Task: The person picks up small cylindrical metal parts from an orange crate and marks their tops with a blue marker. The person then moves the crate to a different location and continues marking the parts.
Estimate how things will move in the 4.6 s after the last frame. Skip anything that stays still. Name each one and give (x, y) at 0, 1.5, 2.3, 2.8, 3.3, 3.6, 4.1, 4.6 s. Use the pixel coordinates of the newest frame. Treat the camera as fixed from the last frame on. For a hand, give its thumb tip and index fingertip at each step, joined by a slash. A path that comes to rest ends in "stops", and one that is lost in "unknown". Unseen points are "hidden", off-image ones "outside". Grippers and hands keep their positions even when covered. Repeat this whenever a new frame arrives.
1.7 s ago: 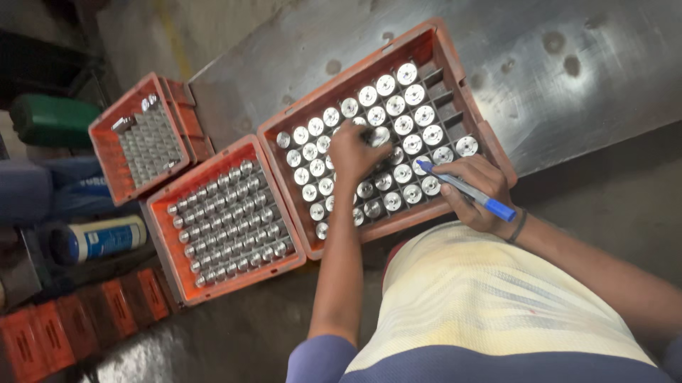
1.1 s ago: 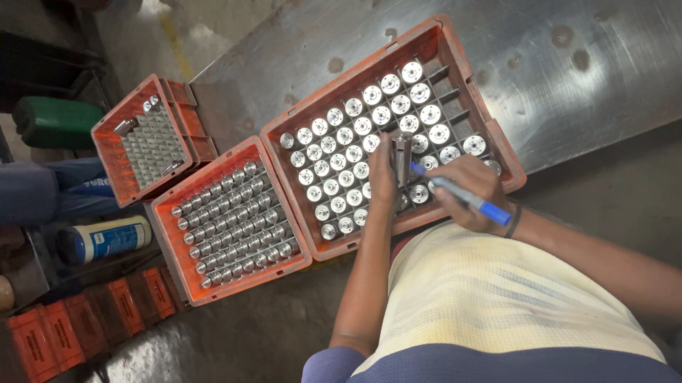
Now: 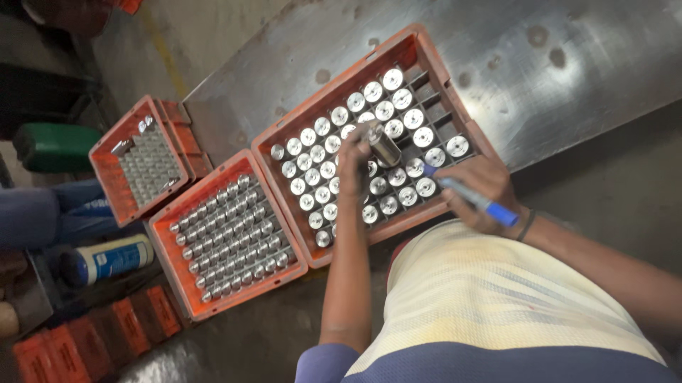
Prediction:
blue marker: (471, 196) (470, 182) (452, 191) (459, 187) (462, 179) (458, 174) (465, 170) (454, 183)
metal cylinder: (384, 147) (405, 147) (405, 147) (405, 147) (405, 147) (405, 147) (405, 147) hidden
metal cylinder: (393, 129) (393, 129) (396, 149) (401, 155) (377, 126) (395, 130) stops
metal cylinder: (385, 111) (385, 111) (385, 111) (385, 111) (385, 111) (385, 111) (373, 113) (397, 147)
left hand: (364, 144)/(374, 124) (413, 149)/(394, 153) (381, 128)/(399, 133) (392, 138)/(398, 131) (390, 122)/(378, 111) (393, 128)/(384, 127) (373, 117)/(358, 104) (379, 125)/(399, 127)
right hand: (444, 188)/(440, 174) (446, 177)/(442, 164) (431, 189)/(424, 176) (437, 181)/(431, 168) (439, 174)/(435, 161) (435, 169)/(430, 155) (440, 165)/(434, 151) (431, 177)/(424, 165)

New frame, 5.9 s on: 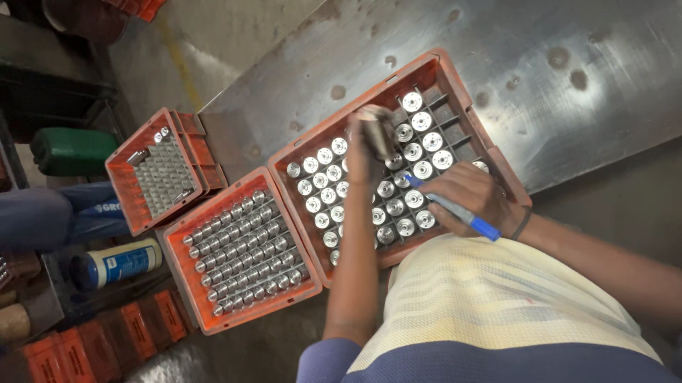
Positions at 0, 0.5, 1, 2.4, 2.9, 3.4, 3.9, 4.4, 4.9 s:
blue marker: (452, 207) (459, 204) (468, 187) (458, 190) (459, 185) (447, 194) (448, 193) (450, 188) (434, 194)
metal cylinder: (378, 136) (409, 159) (393, 113) stops
metal cylinder: (356, 135) (356, 135) hidden hidden (345, 142) (392, 164) (356, 141) (357, 132) (357, 132)
metal cylinder: hidden hidden hidden hidden (370, 155) (371, 154) (372, 153) (373, 152) (388, 158)
left hand: (351, 116)/(382, 114) (408, 141)/(406, 135) (395, 137)/(367, 116) (387, 139)/(361, 123) (347, 142)/(338, 130) (380, 148)/(390, 147) (364, 144)/(345, 133) (385, 157)/(361, 152) (367, 143)/(390, 147)
right hand: (435, 202)/(428, 189) (438, 200)/(432, 190) (443, 183)/(439, 168) (435, 186)/(429, 174) (433, 181)/(429, 168) (422, 192)/(417, 179) (424, 192)/(419, 178) (426, 187)/(420, 174) (415, 194)/(408, 182)

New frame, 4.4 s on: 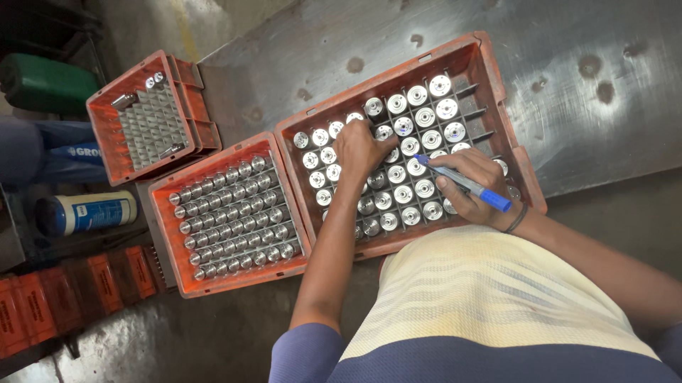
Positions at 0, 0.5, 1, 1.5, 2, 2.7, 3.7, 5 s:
blue marker: (464, 183) (446, 187) (455, 188) (463, 181) (454, 182) (467, 183) (450, 196) (431, 218)
metal cylinder: (384, 134) (399, 142) (401, 151) hidden hidden hidden hidden (385, 135)
metal cylinder: hidden hidden hidden hidden (403, 144) (396, 129) hidden hidden
left hand: (395, 141)/(370, 132) (380, 123)/(402, 131) (397, 134)/(400, 128) (413, 136)/(390, 120) (393, 125)/(409, 124) (402, 131)/(386, 119) (388, 142)/(391, 140) (368, 148)/(388, 145)
right hand: (439, 178)/(435, 164) (426, 184)/(421, 170) (431, 182)/(426, 170) (438, 176)/(435, 161) (432, 178)/(430, 164) (443, 178)/(441, 164) (426, 191)/(421, 180) (412, 215)/(403, 204)

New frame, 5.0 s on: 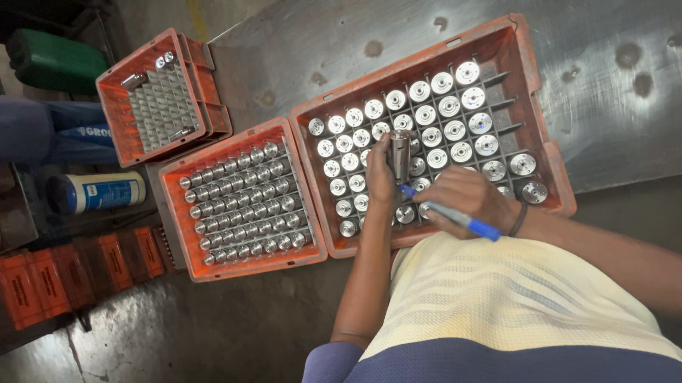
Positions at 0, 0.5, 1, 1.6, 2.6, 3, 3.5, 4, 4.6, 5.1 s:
blue marker: (450, 213) (465, 194) (468, 186) (450, 200) (465, 179) (449, 184) (449, 202) (457, 183) (444, 201) (449, 186)
metal cylinder: (401, 155) (383, 151) hidden hidden hidden hidden hidden hidden hidden hidden
metal cylinder: hidden hidden (379, 129) (400, 147) hidden hidden hidden hidden hidden hidden
metal cylinder: (374, 109) (374, 109) (374, 109) (374, 109) (369, 111) (397, 147) (395, 150) (374, 108) stops
metal cylinder: (354, 117) (354, 117) (354, 117) (354, 117) (354, 117) (354, 117) (354, 117) (354, 116) (397, 146) (355, 127)
left hand: (384, 137)/(405, 134) (394, 148)/(384, 143) (388, 141)/(364, 128) (384, 132)/(403, 129) (375, 117)/(355, 101) (382, 128)/(400, 131) (386, 133)/(392, 122) (366, 130)/(341, 114) (383, 131)/(397, 129) (370, 125)/(364, 121)
right hand: (429, 208)/(421, 197) (438, 190)/(435, 177) (442, 182)/(438, 167) (431, 198)/(423, 184) (440, 176)/(437, 161) (429, 181)/(423, 168) (427, 199)/(420, 187) (433, 180)/(429, 168) (425, 200)/(416, 186) (425, 183)/(420, 171)

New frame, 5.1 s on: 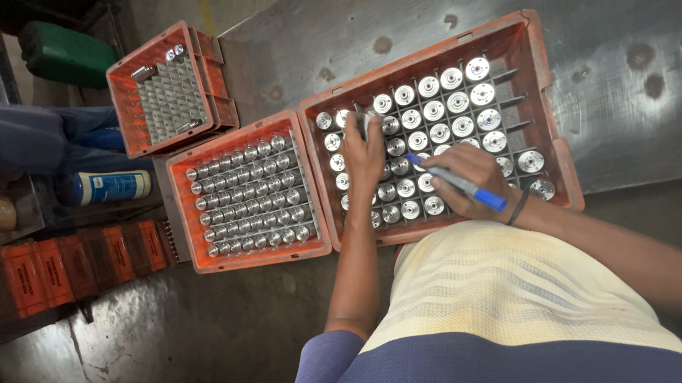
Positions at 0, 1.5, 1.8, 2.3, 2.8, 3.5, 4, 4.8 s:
blue marker: (456, 182) (468, 186) (440, 190) (441, 203) (456, 181) (437, 202) (448, 191) (457, 184)
metal cylinder: hidden (364, 154) (391, 158) (388, 158) (361, 140) hidden hidden hidden
metal cylinder: hidden hidden hidden hidden hidden (376, 155) (389, 161) (357, 154)
left hand: (377, 120)/(371, 116) (347, 146)/(367, 136) (372, 146)/(378, 136) (377, 142)/(387, 131) (369, 147)/(359, 136) (358, 139)/(380, 134) (383, 146)/(385, 138) (373, 171)/(345, 152)
right hand: (431, 179)/(427, 167) (439, 182)/(434, 172) (417, 187)/(412, 175) (421, 201)/(413, 189) (432, 179)/(427, 165) (420, 199)/(409, 186) (423, 190)/(418, 177) (431, 182)/(425, 169)

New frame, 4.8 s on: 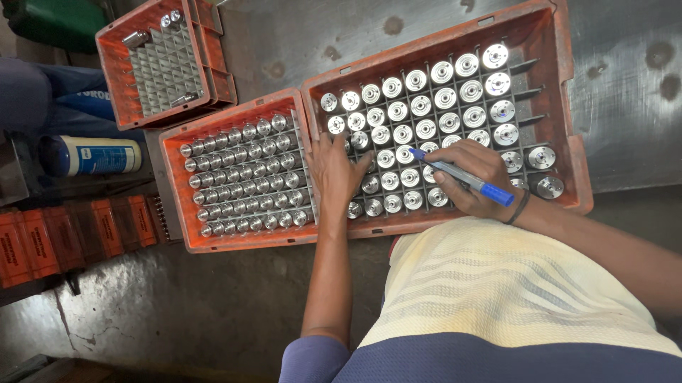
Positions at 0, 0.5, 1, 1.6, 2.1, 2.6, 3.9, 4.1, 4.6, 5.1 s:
blue marker: (462, 177) (442, 204) (448, 199) (455, 183) (447, 197) (443, 201) (437, 202) (442, 194) (448, 183) (448, 182)
metal cylinder: hidden (358, 144) (390, 155) (341, 147) hidden hidden hidden hidden hidden hidden
metal cylinder: hidden hidden hidden hidden (336, 151) (389, 156) hidden hidden hidden hidden
metal cylinder: hidden hidden hidden hidden hidden hidden (388, 145) (388, 149) (333, 130) hidden
metal cylinder: (328, 102) (328, 102) (328, 102) (328, 102) (328, 102) (328, 102) (328, 102) (328, 102) (328, 102) (338, 121)
left hand: (375, 157)/(347, 136) (331, 131)/(356, 126) (390, 136)/(387, 126) (360, 164)/(340, 139) (315, 147)/(333, 127) (380, 137)/(384, 132) (368, 131)/(376, 118) (383, 134)/(383, 130) (342, 135)/(323, 119) (330, 114)/(327, 104)
right hand: (436, 173)/(431, 159) (425, 197)/(415, 185) (426, 194)/(417, 185) (428, 179)/(424, 167) (424, 191)/(418, 180) (421, 199)/(412, 187) (417, 197)/(408, 186) (422, 191)/(417, 181) (422, 180)/(417, 168) (422, 177)/(415, 164)

